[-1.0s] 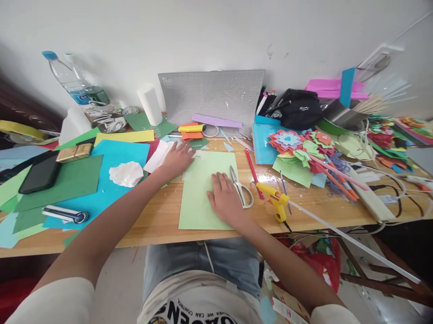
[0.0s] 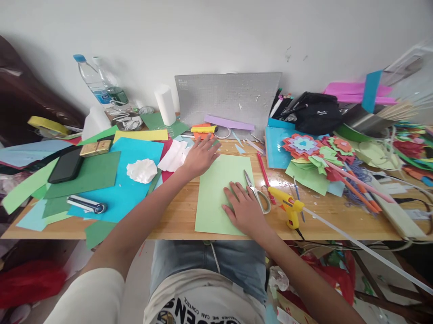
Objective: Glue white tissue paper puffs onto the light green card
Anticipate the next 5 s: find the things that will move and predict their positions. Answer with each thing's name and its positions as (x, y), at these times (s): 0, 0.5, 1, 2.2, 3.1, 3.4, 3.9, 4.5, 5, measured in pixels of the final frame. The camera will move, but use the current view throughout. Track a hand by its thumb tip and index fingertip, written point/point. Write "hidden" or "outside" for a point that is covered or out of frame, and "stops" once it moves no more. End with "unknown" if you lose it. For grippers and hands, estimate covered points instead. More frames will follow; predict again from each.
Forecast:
crumpled white tissue puff: (142, 170) (142, 170) (150, 167) (231, 170) (220, 185) (221, 189) (223, 193) stops
left hand: (216, 153)/(219, 144) (144, 165)/(135, 151) (155, 173)/(156, 165) (228, 173)/(231, 168) (210, 160)/(214, 154) (206, 152)/(208, 147) (217, 171)/(221, 158) (214, 157)/(219, 146) (216, 155)/(224, 145)
right hand: (225, 205)/(226, 190) (225, 206)/(224, 190) (227, 199)/(224, 187) (232, 176)/(232, 175) (221, 185)/(221, 187) (224, 189)/(224, 192) (227, 194)/(226, 196) stops

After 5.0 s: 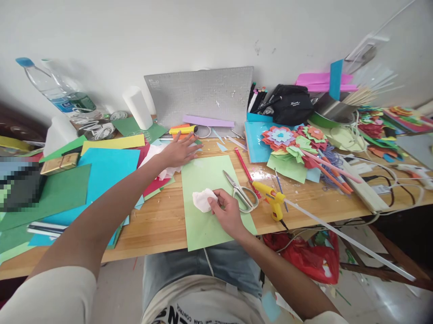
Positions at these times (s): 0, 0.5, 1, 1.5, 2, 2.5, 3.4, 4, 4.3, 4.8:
crumpled white tissue puff: (204, 200) (204, 200) (205, 199) (206, 199) (208, 179) (204, 177) (201, 175) (202, 174) (204, 174) (200, 172)
left hand: (197, 157)/(204, 146) (195, 149)/(201, 141) (189, 154)/(197, 146) (181, 145)/(193, 137) (203, 178)/(202, 166) (202, 175)/(201, 163) (198, 171)/(197, 169) (201, 174)/(201, 169) (201, 174)/(203, 168) (197, 169)/(194, 161)
right hand: (210, 198)/(209, 200) (210, 199)/(209, 201) (211, 197)/(210, 199) (211, 196)/(211, 198) (214, 178)/(214, 181) (210, 174)/(208, 176) (208, 176)/(210, 173) (206, 174)/(209, 167) (208, 172)/(209, 172) (206, 170)/(211, 172)

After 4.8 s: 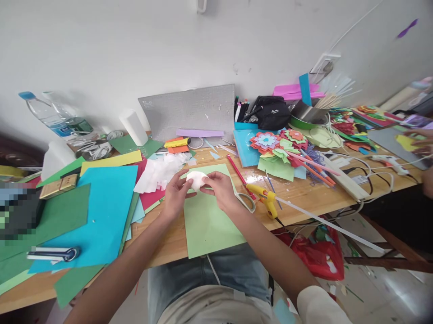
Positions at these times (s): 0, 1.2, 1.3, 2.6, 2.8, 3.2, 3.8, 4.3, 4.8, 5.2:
crumpled white tissue puff: (197, 180) (198, 182) (199, 182) (195, 186) (196, 188) (195, 187) (198, 189) (200, 186) stops
left hand: (194, 178)/(190, 171) (194, 180)/(191, 176) (195, 181)/(192, 178) (195, 180)/(194, 183) (192, 180)/(192, 188) (196, 180)/(196, 184) (197, 182)/(196, 187) (200, 186)/(197, 174) (200, 187)/(198, 174) (203, 189)/(198, 173)
right hand: (202, 177)/(207, 179) (202, 180)/(203, 180) (204, 180)/(204, 180) (198, 183)/(197, 182) (197, 183)/(196, 185) (199, 183)/(197, 184) (200, 185)/(199, 186) (204, 182)/(204, 181) (205, 183)/(207, 179) (209, 182)/(210, 181)

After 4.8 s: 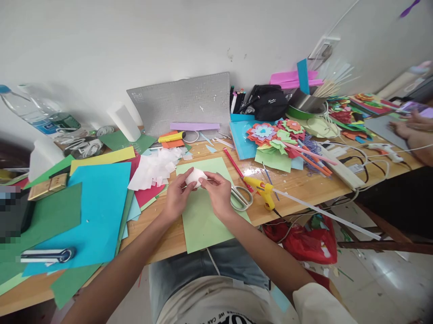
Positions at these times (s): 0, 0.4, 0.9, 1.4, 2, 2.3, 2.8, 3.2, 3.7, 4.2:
crumpled white tissue puff: (196, 177) (196, 178) (196, 178) (193, 178) (197, 191) (198, 191) (201, 195) stops
yellow hot glue gun: (262, 188) (262, 188) (262, 188) (262, 188) (262, 188) (261, 187) (251, 170) (209, 161) (198, 163) (198, 163)
left hand: (196, 182)/(193, 169) (199, 184)/(193, 169) (198, 183)/(194, 171) (194, 180)/(190, 172) (199, 191)/(199, 186) (200, 192)/(199, 186) (201, 196)/(203, 191) (199, 198)/(205, 193) stops
right hand: (200, 178)/(202, 174) (204, 177)/(206, 176) (203, 176)/(205, 175) (206, 178)/(206, 177) (263, 202)/(271, 195) (258, 190)/(259, 190) (248, 177)/(248, 186) (209, 171)/(213, 172) (200, 168)/(204, 173) (201, 167)/(206, 169)

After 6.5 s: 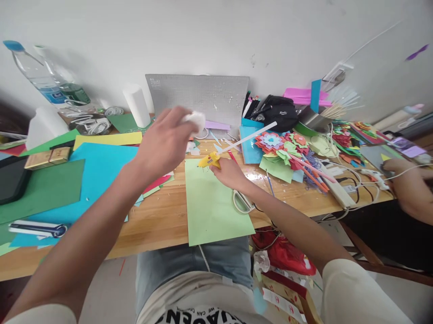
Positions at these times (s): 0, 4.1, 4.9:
crumpled white tissue puff: (195, 122) (222, 129) (234, 133)
left hand: (193, 134)/(199, 136) (223, 131)/(220, 141) (235, 135)/(228, 145)

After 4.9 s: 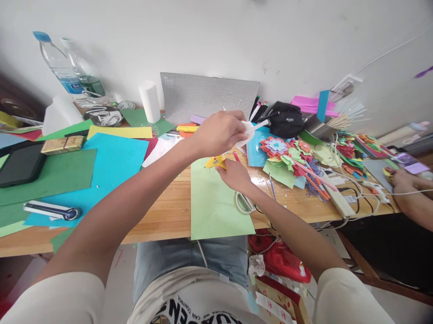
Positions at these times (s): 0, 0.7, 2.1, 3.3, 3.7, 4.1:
right hand: (218, 167)/(222, 169) (220, 164)/(224, 166) (215, 161)/(218, 163) (214, 159)/(216, 162) stops

